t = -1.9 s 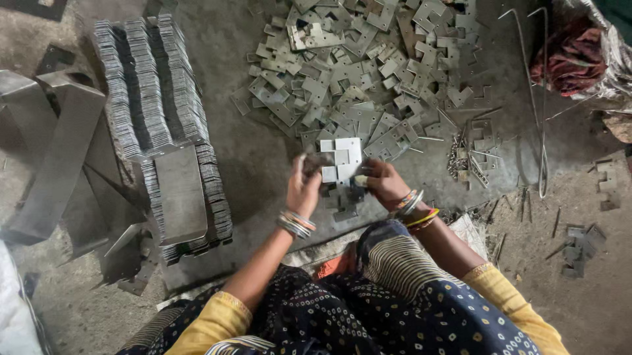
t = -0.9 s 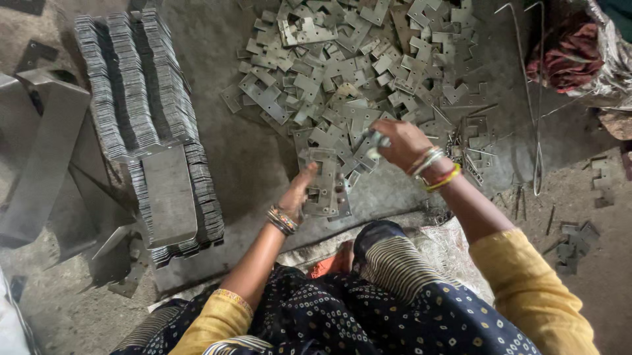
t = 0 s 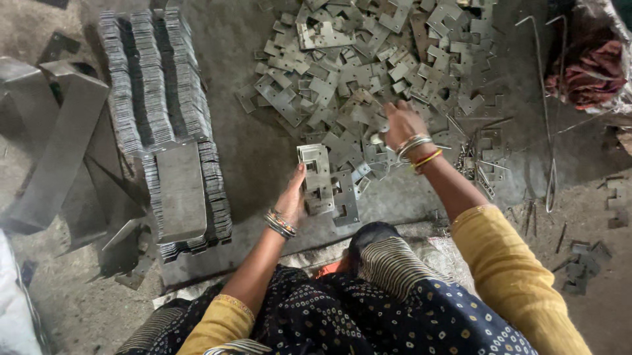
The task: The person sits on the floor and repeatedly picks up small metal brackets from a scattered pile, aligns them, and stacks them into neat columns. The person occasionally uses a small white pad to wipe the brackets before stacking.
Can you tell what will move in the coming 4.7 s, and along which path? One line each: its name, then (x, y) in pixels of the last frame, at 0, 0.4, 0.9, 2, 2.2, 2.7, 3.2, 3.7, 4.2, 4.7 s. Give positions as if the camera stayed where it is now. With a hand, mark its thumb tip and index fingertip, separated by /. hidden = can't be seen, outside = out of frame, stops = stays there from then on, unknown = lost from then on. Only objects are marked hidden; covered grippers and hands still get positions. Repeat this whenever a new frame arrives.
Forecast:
bunch of notched metal brackets: (316, 179) (311, 178) (288, 176) (267, 182) (273, 185) (289, 183) (290, 181) (289, 179) (296, 184) (296, 180)
left hand: (300, 166)/(314, 160) (288, 163)/(303, 158) (247, 166)/(289, 160) (241, 168)/(271, 164) (240, 164)/(279, 164) (282, 169)/(299, 167) (258, 164)/(299, 164) (254, 163)/(294, 159) (256, 164)/(291, 159) (263, 159)/(305, 162)
right hand: (381, 134)/(387, 114) (358, 153)/(357, 132) (349, 139)/(337, 131) (305, 144)/(303, 121) (300, 152)/(287, 131) (341, 190)/(351, 167) (340, 151)/(352, 128) (333, 174)/(342, 152) (341, 172)/(343, 158) (368, 151)/(370, 128)

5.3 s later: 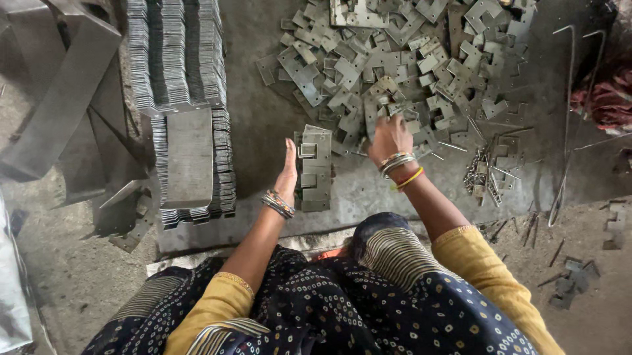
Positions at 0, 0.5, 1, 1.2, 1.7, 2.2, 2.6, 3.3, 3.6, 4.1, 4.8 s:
left hand: (286, 142)/(317, 150) (286, 148)/(319, 152) (300, 149)/(322, 154) (296, 150)/(322, 154) (295, 148)/(322, 150) (313, 170)/(325, 166) (321, 168)/(328, 163) (301, 161)/(319, 161) (309, 167)/(315, 164) (286, 159)/(309, 159) (287, 155)/(307, 152)
right hand: (370, 144)/(382, 125) (378, 149)/(386, 133) (396, 146)/(400, 133) (384, 157)/(387, 139) (379, 166)/(382, 151) (416, 149)/(402, 139) (378, 173)/(388, 160) (398, 130)/(408, 108) (393, 149)/(390, 136) (372, 181)/(365, 162) (367, 157)/(374, 145)

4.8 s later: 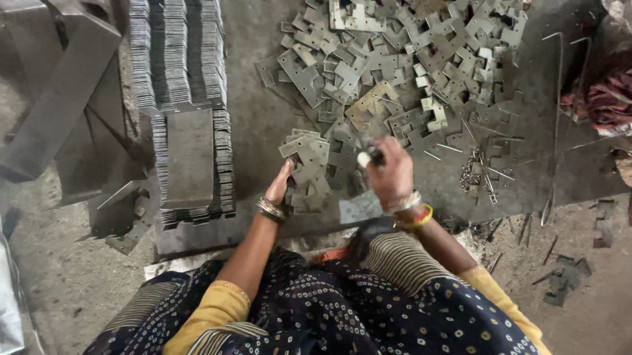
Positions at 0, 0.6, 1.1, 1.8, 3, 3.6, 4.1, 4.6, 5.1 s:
bunch of notched metal brackets: (307, 172) (297, 173) (296, 171) (303, 179) (296, 175) (277, 143) (210, 137) (197, 118) (193, 129)
left hand: (285, 160)/(304, 156) (273, 162)/(297, 157) (266, 161)/(288, 159) (271, 159)/(297, 158) (269, 170)/(295, 166) (275, 158)/(268, 133) (202, 170)/(195, 124) (117, 122)/(137, 115) (79, 120)/(121, 92)
right hand: (364, 162)/(372, 150) (339, 153)/(357, 133) (350, 147)/(358, 124) (378, 185)/(368, 166) (347, 134)/(352, 106) (292, 147)/(290, 94) (220, 152)/(216, 114) (194, 152)/(230, 86) (191, 151)/(216, 93)

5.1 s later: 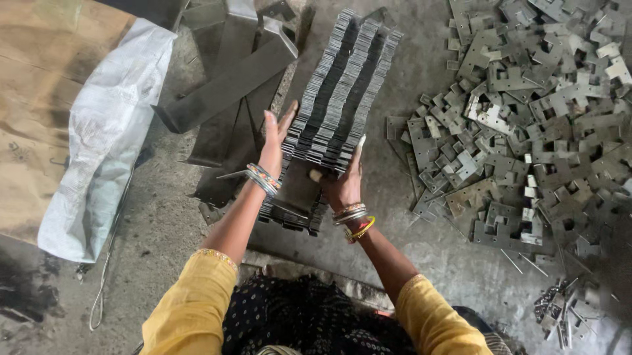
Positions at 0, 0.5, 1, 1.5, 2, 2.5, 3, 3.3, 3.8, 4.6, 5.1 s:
bunch of notched metal brackets: (321, 148) (324, 146) (318, 145) (324, 151) (322, 155) (323, 149) (330, 149) (332, 156) stops
two-pronged wire hook: outside outside outside outside outside outside outside outside outside outside (621, 279)
left hand: (267, 111)/(295, 102) (273, 105)/(285, 99) (276, 107)/(283, 104) (298, 133)/(295, 129) (318, 143)/(302, 135) (306, 127)/(289, 110) (274, 118)/(279, 108) (294, 109)/(276, 96) (444, 167)/(439, 151) (423, 216)/(421, 205) (430, 224)/(426, 211)
right hand: (318, 166)/(361, 132) (318, 165)/(365, 131) (319, 168)/(374, 136) (335, 169)/(351, 161) (336, 179)/(346, 170) (334, 164)/(354, 154) (325, 168)/(367, 140) (354, 179)/(380, 147) (622, 351)/outside (600, 316)/(618, 322) (490, 282)/(529, 284)

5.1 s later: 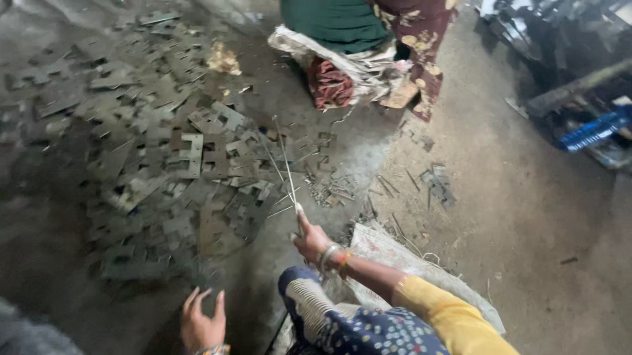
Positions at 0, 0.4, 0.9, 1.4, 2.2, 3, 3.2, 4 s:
two-pronged wire hook: (286, 173) (282, 210) (76, 266) (179, 292) (226, 259) stops
handful of notched metal brackets: hidden hidden hidden hidden (167, 300) (171, 293) (171, 297) (223, 302)
left hand: (222, 292)/(209, 291) (221, 284)/(207, 286) (205, 305)/(185, 308) (194, 308)/(170, 312) (196, 303)/(176, 307) (196, 293)/(166, 301) (186, 290)/(173, 298) (196, 300)/(217, 282)
right hand: (296, 239)/(303, 207) (338, 262)/(337, 230) (235, 229)/(217, 211) (321, 251)/(302, 241) (344, 244)/(335, 224) (272, 203)/(272, 186) (270, 207)/(268, 195) (250, 271)/(225, 275)

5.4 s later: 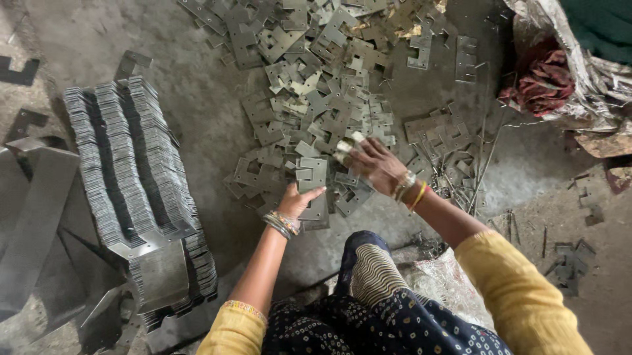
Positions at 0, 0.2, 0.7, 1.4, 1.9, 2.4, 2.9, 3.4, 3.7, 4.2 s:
handful of notched metal brackets: (312, 190) (304, 193) (307, 192) (313, 189) (307, 191) (301, 193) (293, 193) (299, 195) (302, 195) (311, 197)
left hand: (320, 186)/(320, 184) (313, 191)/(313, 185) (311, 184)/(312, 181) (317, 187)/(317, 183) (313, 189)/(311, 181) (309, 197)/(307, 187) (300, 195)/(295, 183) (302, 196)/(295, 190) (306, 196)/(303, 186) (310, 192)/(314, 185)
right hand: (363, 172)/(344, 158) (367, 175)/(348, 162) (371, 173)/(361, 157) (374, 181)/(373, 167) (383, 158)/(385, 149) (343, 139)/(327, 126) (365, 176)/(348, 154) (357, 177)/(365, 162) (363, 160)/(377, 140) (354, 196)/(357, 167)

